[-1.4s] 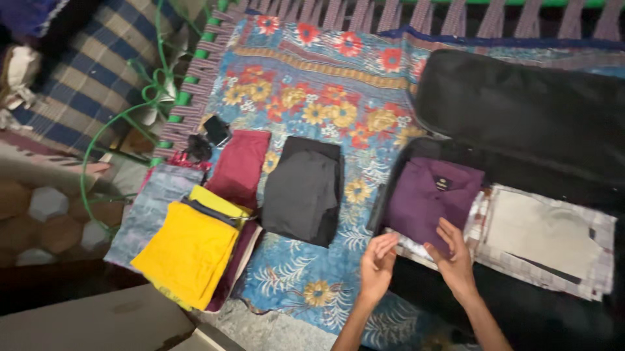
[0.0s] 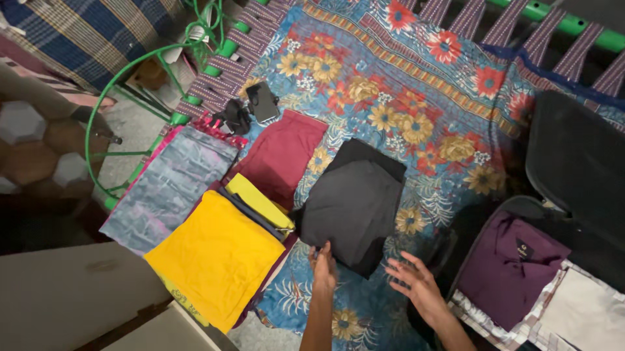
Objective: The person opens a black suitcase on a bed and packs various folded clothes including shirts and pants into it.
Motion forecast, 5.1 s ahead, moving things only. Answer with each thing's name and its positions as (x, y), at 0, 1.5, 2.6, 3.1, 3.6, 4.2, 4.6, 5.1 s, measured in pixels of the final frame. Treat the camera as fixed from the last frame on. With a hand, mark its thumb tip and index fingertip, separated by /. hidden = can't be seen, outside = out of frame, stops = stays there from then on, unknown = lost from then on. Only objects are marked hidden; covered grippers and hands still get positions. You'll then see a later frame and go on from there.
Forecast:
dark grey shorts: (350, 210) (381, 231) outside outside outside outside outside outside
left hand: (328, 241)/(312, 240) (408, 255)/(386, 234) outside/(442, 322) outside (577, 309)/(552, 284) outside outside/(624, 329) outside
right hand: (402, 267)/(401, 254) (388, 270)/(388, 243) (612, 335)/(614, 307) outside outside outside outside outside

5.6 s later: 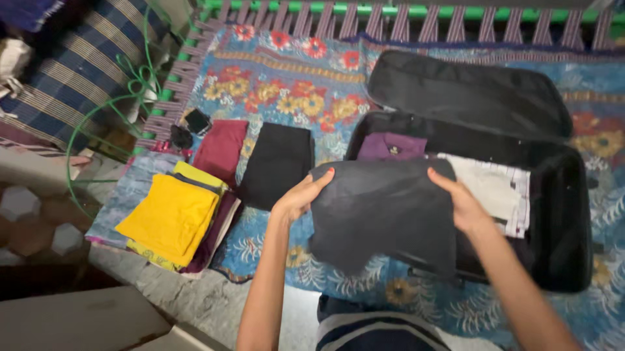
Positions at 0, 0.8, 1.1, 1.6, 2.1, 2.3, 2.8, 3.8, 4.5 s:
dark grey shorts: (384, 213) (404, 204) (413, 191) (435, 188) (440, 237) (450, 228) (457, 204) (473, 200) (473, 200)
left hand: (334, 168)/(334, 169) (338, 217)/(339, 177) (337, 192)/(334, 176) (353, 146)/(357, 132) (396, 211)/(398, 196) (412, 201)/(407, 185) (426, 182)/(418, 158) (360, 214)/(348, 196) (289, 221)/(283, 221)
right hand: (434, 169)/(421, 171) (439, 216)/(444, 177) (449, 198)/(460, 169) (500, 194)/(518, 164) (488, 244)/(516, 222) (498, 234)/(523, 217) (511, 212)/(534, 201) (410, 214)/(420, 191) (315, 195)/(320, 176)

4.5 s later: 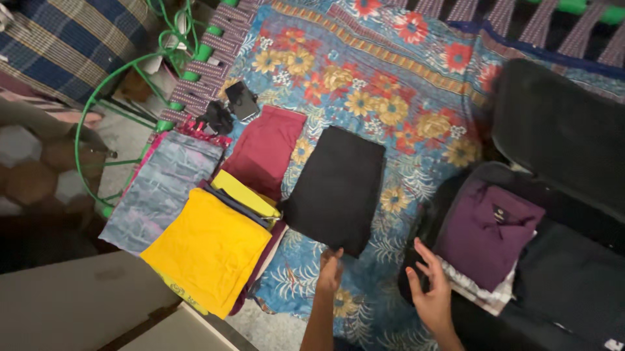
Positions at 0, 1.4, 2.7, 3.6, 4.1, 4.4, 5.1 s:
folded black pants: (335, 190) (418, 236) (546, 313) (572, 278) stops
left hand: (342, 249)/(333, 243) (410, 270)/(409, 242) (510, 285)/(507, 261) (477, 281)/(464, 248) (341, 250)/(332, 239) (330, 241)/(318, 232) (323, 221)/(318, 219)
right hand: (408, 269)/(419, 245) (448, 252)/(434, 235) outside (566, 306)/(580, 291) (422, 263)/(423, 244) (396, 259)/(396, 240) (392, 249)/(393, 230)

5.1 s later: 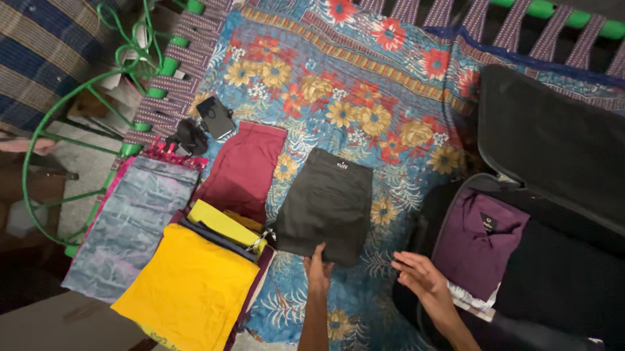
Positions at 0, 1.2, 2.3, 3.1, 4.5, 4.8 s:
folded olive-grey pants with white logo: (326, 208) (562, 331) (574, 288) (584, 276) stops
yellow and navy polka-dot folded clothes: (190, 290) (190, 290) (190, 290) (190, 290) (199, 285) (187, 310)
left hand: (322, 244)/(316, 242) (539, 326)/(525, 294) (506, 294)/(507, 263) (469, 319)/(461, 289) (205, 285)/(200, 283) (207, 292)/(198, 277)
right hand: (404, 276)/(402, 255) outside/(591, 330) (564, 326)/(572, 306) (514, 339)/(510, 310) (285, 289)/(278, 262) (295, 301)/(290, 277)

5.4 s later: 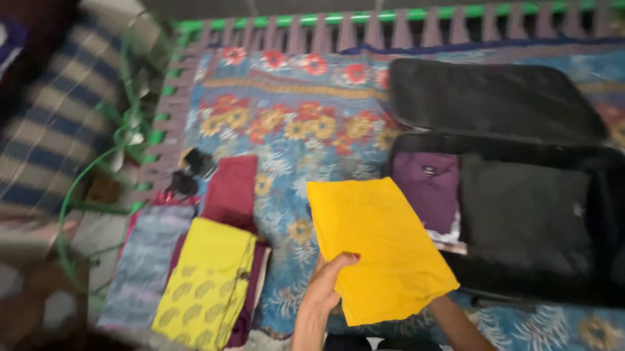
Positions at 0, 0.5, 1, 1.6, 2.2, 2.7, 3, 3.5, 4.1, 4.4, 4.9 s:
yellow and navy polka-dot folded clothes: (379, 249) (480, 250) (534, 244) (540, 243) (504, 254) (562, 248) (593, 230) (553, 232) (519, 271) (511, 274) (505, 267)
left hand: (353, 258)/(351, 237) (446, 252)/(442, 238) (481, 255)/(473, 234) (479, 254)/(470, 233) (459, 269)/(444, 252) (487, 258)/(477, 247) (498, 244)/(485, 233) (503, 248)/(505, 245) (497, 280)/(496, 281) (471, 274)/(450, 257) (468, 292)/(434, 267)
right hand: (415, 237)/(380, 241) (501, 260)/(498, 248) (552, 262)/(554, 241) (554, 262)/(550, 241) (521, 281)/(538, 263) (575, 266)/(570, 238) (609, 228)/(595, 203) (537, 269)/(539, 217) (491, 282)/(477, 265) (468, 273)/(467, 275) (509, 289)/(536, 264)

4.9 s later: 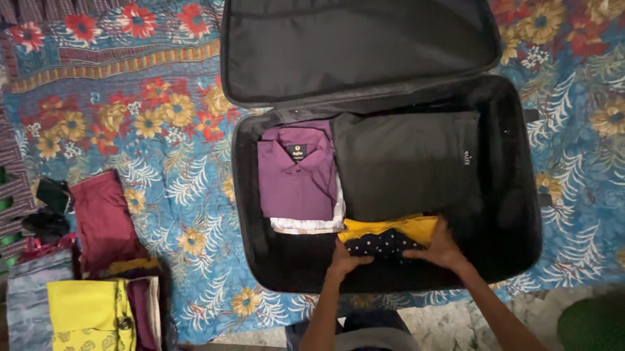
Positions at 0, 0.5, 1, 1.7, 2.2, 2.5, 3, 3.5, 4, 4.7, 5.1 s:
yellow and navy polka-dot folded clothes: (389, 240) (390, 241) (388, 240) (391, 238) (391, 240) (446, 233) (449, 224) (460, 224) (374, 265) hidden hidden
left hand: (371, 259)/(344, 235) (364, 256)/(351, 240) (370, 264)/(348, 243) (369, 259)/(362, 239) (375, 256)/(373, 238) (425, 252)/(416, 231) (425, 245)/(413, 228) (400, 233)/(397, 226) (268, 277)/(267, 265) outside outside
right hand: (405, 250)/(435, 212) (451, 234)/(443, 216) (412, 264)/(420, 224) (414, 251)/(429, 211) (418, 244)/(420, 225) (468, 239)/(467, 220) (442, 239)/(462, 219) (431, 233)/(459, 210) (289, 284)/(294, 263) (152, 310)/(134, 283) (144, 286)/(141, 254)

